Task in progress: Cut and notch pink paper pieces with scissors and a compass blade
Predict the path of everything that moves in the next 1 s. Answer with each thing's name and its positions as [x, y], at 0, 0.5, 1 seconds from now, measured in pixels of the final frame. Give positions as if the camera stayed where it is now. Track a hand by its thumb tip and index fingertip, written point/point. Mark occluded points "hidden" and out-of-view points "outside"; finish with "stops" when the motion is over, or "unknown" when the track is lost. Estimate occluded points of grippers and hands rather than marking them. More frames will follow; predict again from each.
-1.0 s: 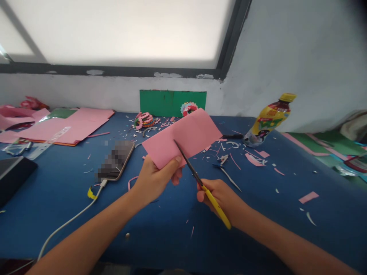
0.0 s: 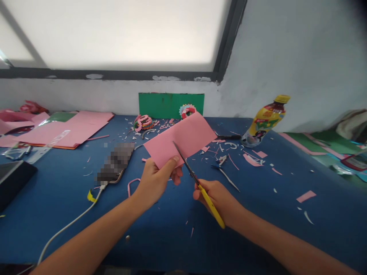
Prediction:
yellow-handled scissors: [200, 186] [207, 169] [232, 156]
folded pink paper: [174, 144] [179, 165] [178, 173]
pink paper offcut: hidden [187, 120] [213, 132]
left hand: [179, 158]/[180, 168] [190, 170]/[193, 180] [184, 180]/[178, 190]
right hand: [188, 191]/[193, 199] [197, 175]/[198, 187] [223, 156]/[234, 159]

